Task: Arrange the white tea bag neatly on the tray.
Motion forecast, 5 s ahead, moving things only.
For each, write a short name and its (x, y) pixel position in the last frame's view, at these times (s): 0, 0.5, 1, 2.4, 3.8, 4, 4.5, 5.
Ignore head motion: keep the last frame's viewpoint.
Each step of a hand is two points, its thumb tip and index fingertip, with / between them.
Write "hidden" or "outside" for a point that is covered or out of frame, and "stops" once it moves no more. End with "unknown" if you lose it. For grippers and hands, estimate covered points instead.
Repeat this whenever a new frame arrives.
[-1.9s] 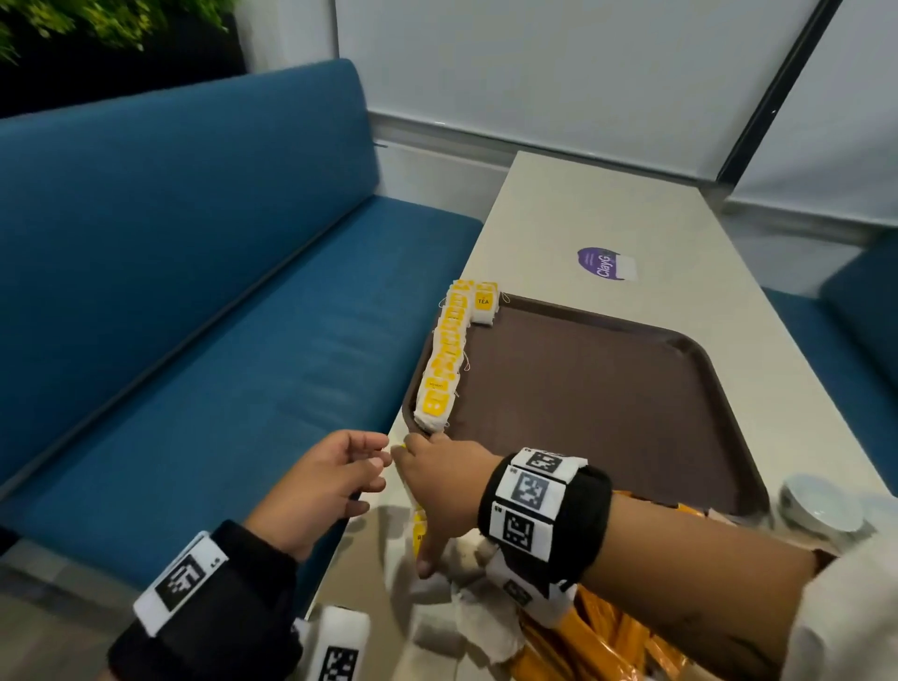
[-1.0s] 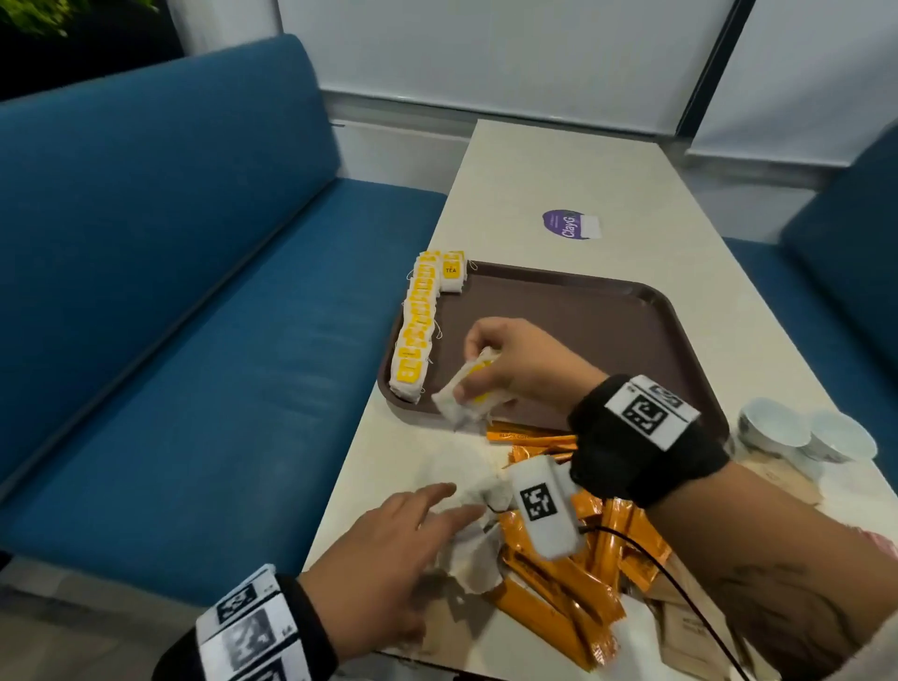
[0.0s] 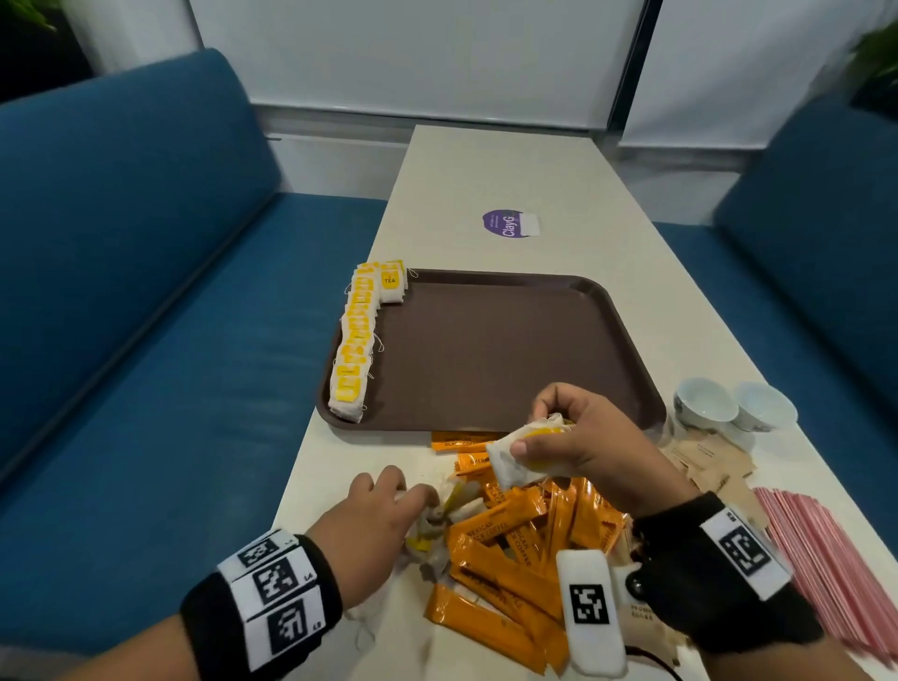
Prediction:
bunch of white tea bags: (525, 451) (530, 421) (445, 423) (364, 434) (344, 473) (351, 466) (386, 458) (340, 448)
white tea bag with yellow tag: (428, 527) (434, 413) hidden hidden hidden hidden hidden hidden
white tea bag with yellow tag: hidden hidden hidden hidden hidden hidden (412, 437) (357, 431)
left hand: (390, 521)/(438, 484) (415, 425)/(429, 419) (450, 376)/(473, 377) (370, 420)/(388, 398) (363, 492)/(376, 437) (371, 475)/(379, 434) (400, 434)/(404, 416) (360, 441)/(363, 409)
right hand: (508, 446)/(529, 426) (517, 412)/(539, 394) (443, 394)/(454, 390) (440, 477)/(440, 472) (417, 532)/(408, 523) (422, 526)/(421, 521) (409, 417)/(420, 411) (385, 419)/(403, 420)

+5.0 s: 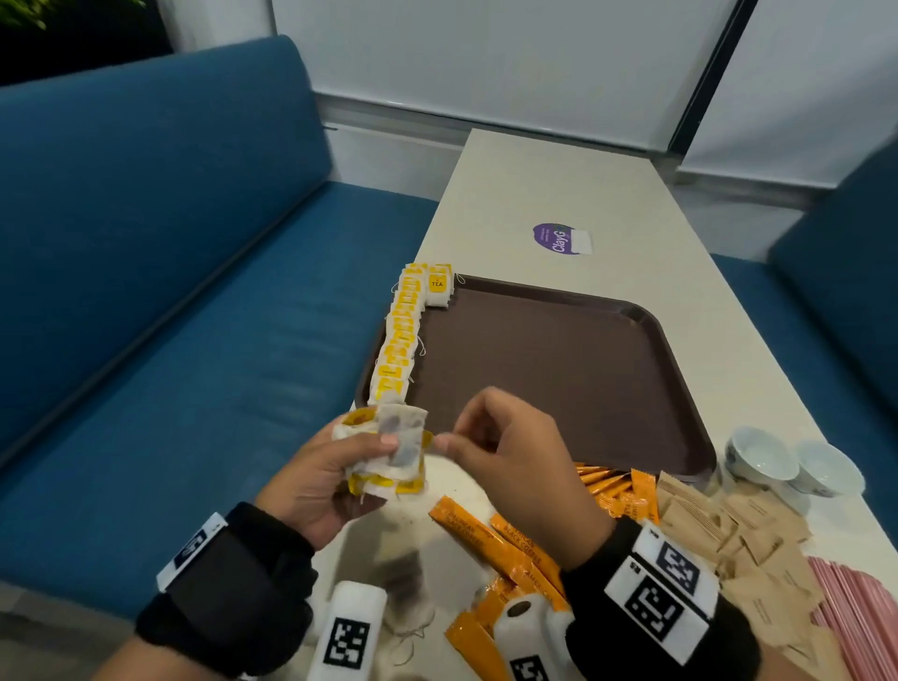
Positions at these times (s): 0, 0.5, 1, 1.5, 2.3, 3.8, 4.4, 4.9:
bunch of white tea bags: (382, 454) (344, 457) (424, 467) (447, 450) (420, 451) (389, 402) (425, 419) (412, 413)
white tea bag with yellow tag: (400, 438) (359, 443) hidden hidden hidden hidden hidden hidden
white tea bag with yellow tag: (404, 586) (414, 511) (425, 423) (451, 412) (437, 424) hidden (435, 284) (435, 284)
white tea bag with yellow tag: hidden hidden hidden hidden hidden (400, 379) (431, 393) (482, 323)
left hand: (406, 451)/(405, 414) (357, 448)/(361, 423) (437, 451)/(441, 426) (438, 440)/(450, 391) (436, 445)/(436, 400) (399, 389)/(405, 365) (408, 371)/(444, 380) (423, 401)/(428, 381)
right hand: (434, 432)/(453, 436) (406, 544)/(407, 530) (439, 428)/(442, 427) (444, 408)/(465, 388) (421, 417)/(432, 402) (404, 343)/(410, 325) (446, 392)/(433, 382) (482, 305)/(482, 308)

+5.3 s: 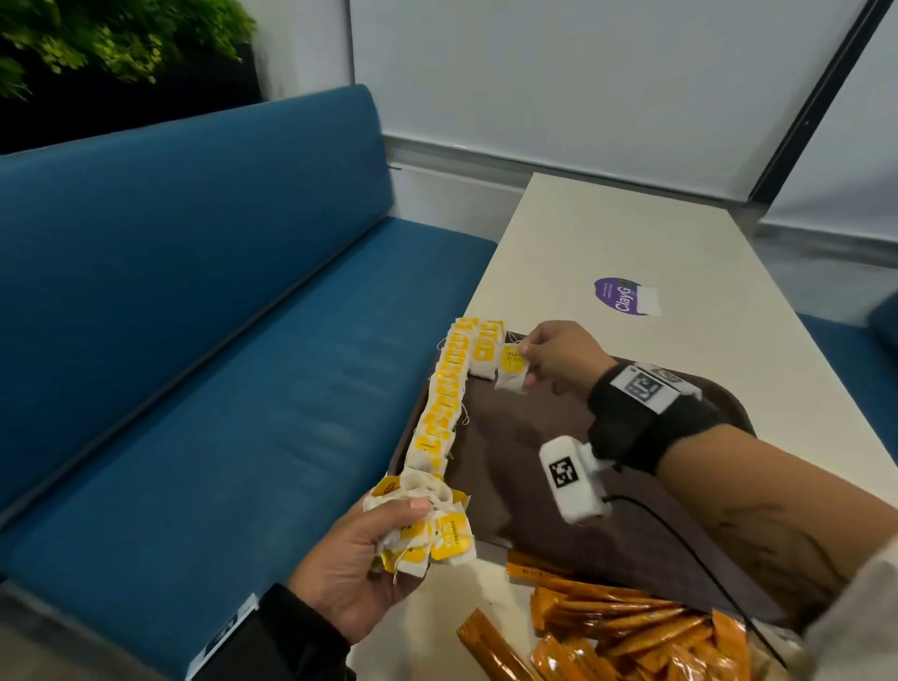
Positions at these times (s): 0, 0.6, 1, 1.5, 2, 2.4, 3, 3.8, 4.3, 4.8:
bunch of white tea bags: (422, 522) (415, 524) (417, 510) (416, 509) (398, 500) (390, 506) (426, 522) (476, 558) (477, 555) (508, 573)
white tea bag with yellow tag: (512, 365) (482, 364) (480, 367) (480, 367) (480, 367) hidden hidden hidden hidden hidden
white tea bag with yellow tag: (452, 538) (445, 536) (450, 521) (481, 516) (502, 379) (479, 375) stops
white tea bag with yellow tag: hidden hidden hidden hidden hidden hidden hidden (509, 492) (537, 486) (558, 512)
left hand: (434, 508)/(446, 483) (431, 513)/(438, 488) (427, 493)/(437, 470) (444, 490)/(448, 465) (418, 488)/(421, 465) (410, 492)/(411, 470) (452, 502)/(458, 470) (501, 574)/(523, 500) (528, 566)/(520, 501) (538, 591)/(546, 485)
right hand: (522, 345)/(524, 355) (488, 350)/(489, 355) (450, 441)/(484, 446) (488, 514)/(498, 508) (505, 360)/(509, 363) (482, 360)/(481, 364) (448, 482)/(461, 468) (523, 523)/(514, 490) (546, 481)/(546, 491) (555, 527)/(547, 466)

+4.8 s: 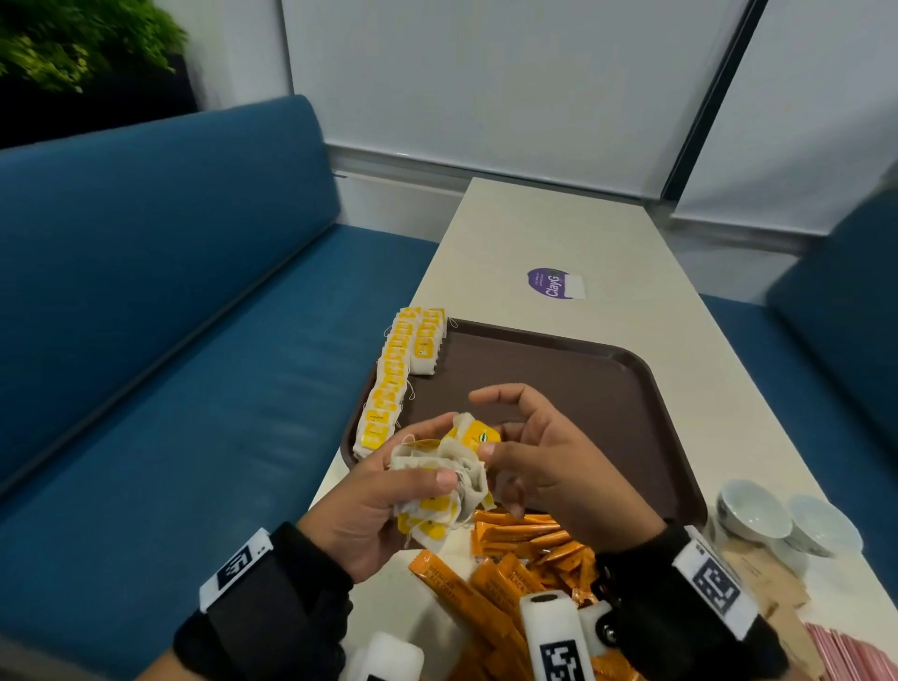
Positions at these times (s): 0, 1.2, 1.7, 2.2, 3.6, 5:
bunch of white tea bags: (436, 486) (428, 496) (372, 476) (354, 480) (462, 479) (372, 465)
white tea bag with yellow tag: (476, 437) (503, 424) (435, 366) (422, 364) (442, 378) hidden
white tea bag with yellow tag: hidden hidden hidden hidden (520, 474) (420, 360)
left hand: (456, 491)/(467, 420) (437, 491)/(457, 445) (386, 469)/(401, 435) (372, 471)/(381, 438) (482, 465)/(491, 453) (400, 454)/(405, 432)
right hand: (474, 450)/(466, 403) (495, 406)/(499, 405) (443, 354)/(447, 354) (430, 349)/(432, 349) (512, 480)/(519, 461) (420, 351)/(423, 350)

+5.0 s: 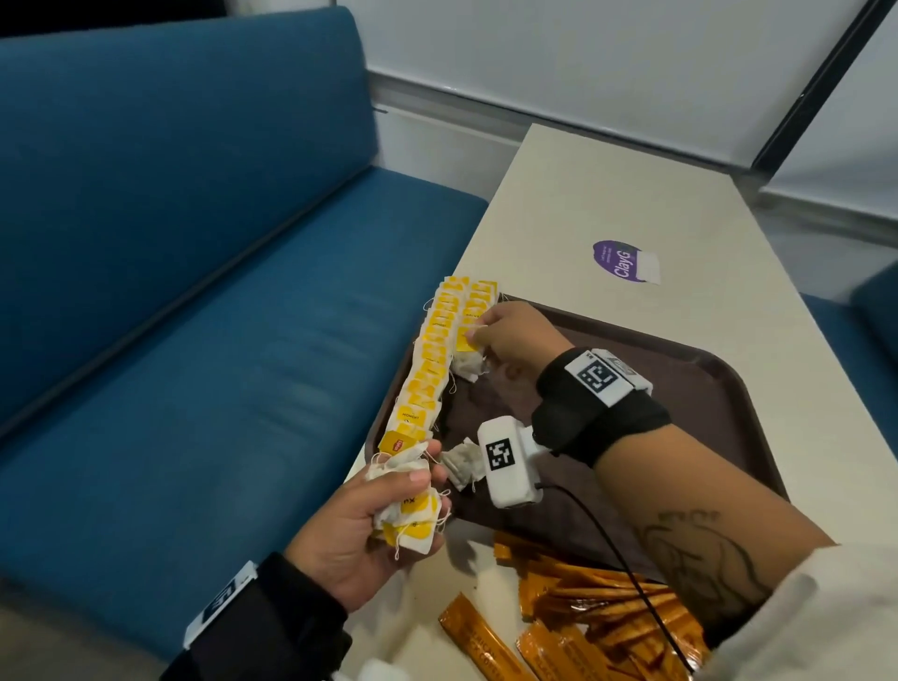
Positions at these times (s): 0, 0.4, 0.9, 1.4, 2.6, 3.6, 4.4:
bunch of white tea bags: (407, 498) (409, 516) (437, 519) (450, 520) (413, 509) (463, 525) (432, 511)
white tea bag with yellow tag: (462, 462) (463, 465) (474, 456) (496, 440) (465, 375) (487, 403) hidden
white tea bag with yellow tag: hidden hidden hidden hidden hidden (504, 544) (478, 395)
left hand: (446, 491)/(452, 455) (457, 516)/(452, 461) (464, 506)/(475, 465) (482, 543)/(482, 454) (441, 519)/(451, 455) (479, 485)/(498, 471) (444, 474)/(458, 453)
right hand: (469, 336)/(474, 337) (472, 362)/(477, 356) (479, 452)/(486, 428) (502, 432)/(463, 413) (470, 371)/(476, 369) (483, 576)/(497, 538) (479, 380)/(485, 378)

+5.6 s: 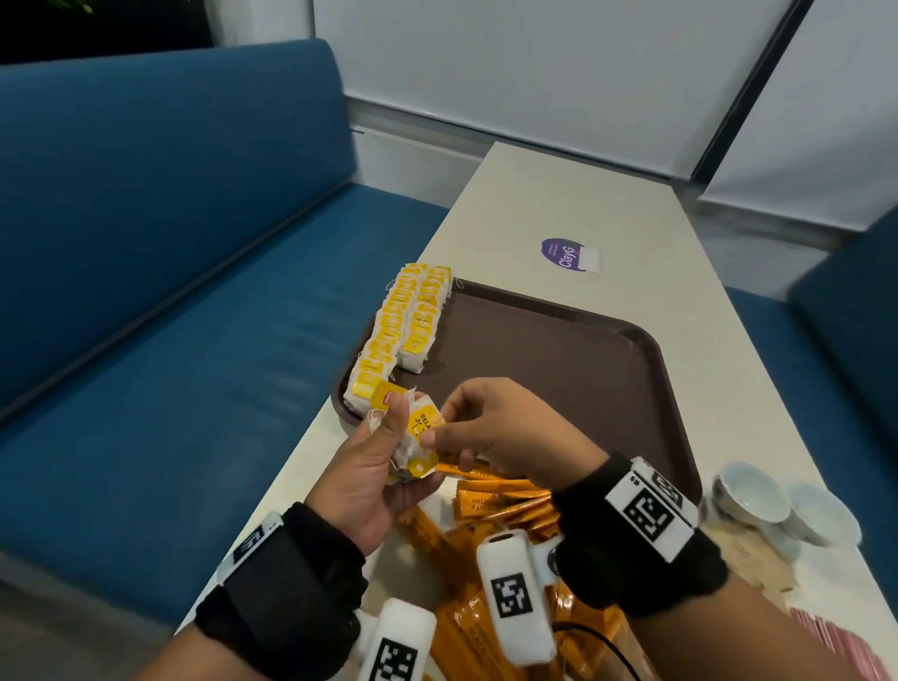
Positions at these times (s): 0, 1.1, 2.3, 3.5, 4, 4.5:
bunch of white tea bags: (400, 435) (355, 435) (423, 476) (379, 448) (370, 446) (390, 451)
white tea bag with yellow tag: (424, 425) (410, 357) (408, 353) (408, 353) hidden hidden
white tea bag with yellow tag: hidden (363, 451) (448, 435) (426, 359) (407, 366) (403, 361)
left hand: (395, 394)/(427, 387) (371, 402)/(386, 398) (454, 453)/(454, 428) (396, 413)/(403, 405) (376, 418)/(396, 398) (385, 395)/(422, 404)
right hand: (415, 435)/(436, 429) (422, 350)/(419, 352) (446, 419)/(451, 422) (429, 339)/(430, 343) (408, 345)/(414, 344) (415, 460)/(417, 444)

